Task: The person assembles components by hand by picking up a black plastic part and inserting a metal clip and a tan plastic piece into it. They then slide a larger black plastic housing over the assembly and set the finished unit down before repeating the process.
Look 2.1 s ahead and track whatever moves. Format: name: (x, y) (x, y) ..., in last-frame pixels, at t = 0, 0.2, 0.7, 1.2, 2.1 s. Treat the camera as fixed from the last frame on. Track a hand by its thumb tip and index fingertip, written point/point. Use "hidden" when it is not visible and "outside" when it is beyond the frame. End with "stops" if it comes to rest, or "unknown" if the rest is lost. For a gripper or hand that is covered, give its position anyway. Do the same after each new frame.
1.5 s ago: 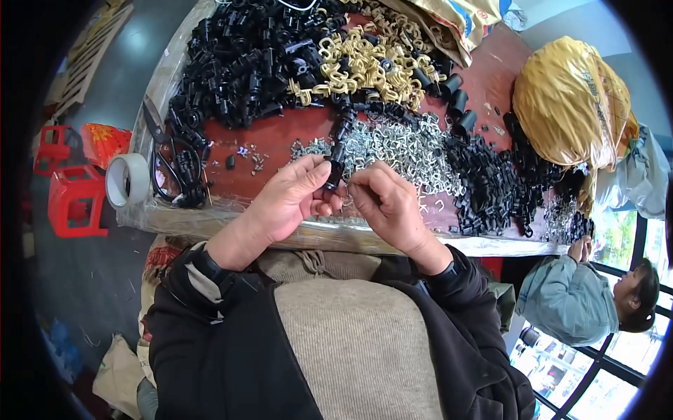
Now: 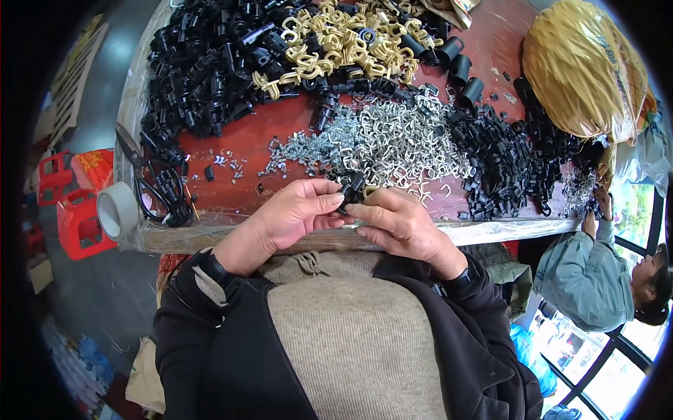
black plastic part assembly: (352, 191) (354, 187) (354, 194) (353, 198) (359, 205)
left hand: (335, 195)/(346, 193) (338, 195)/(347, 190) (340, 207)/(348, 198) (337, 208)/(347, 203) (345, 217)/(355, 211)
right hand: (363, 228)/(355, 209) (361, 225)/(349, 202) (360, 235)/(350, 211) (354, 239)/(346, 209) (358, 258)/(348, 229)

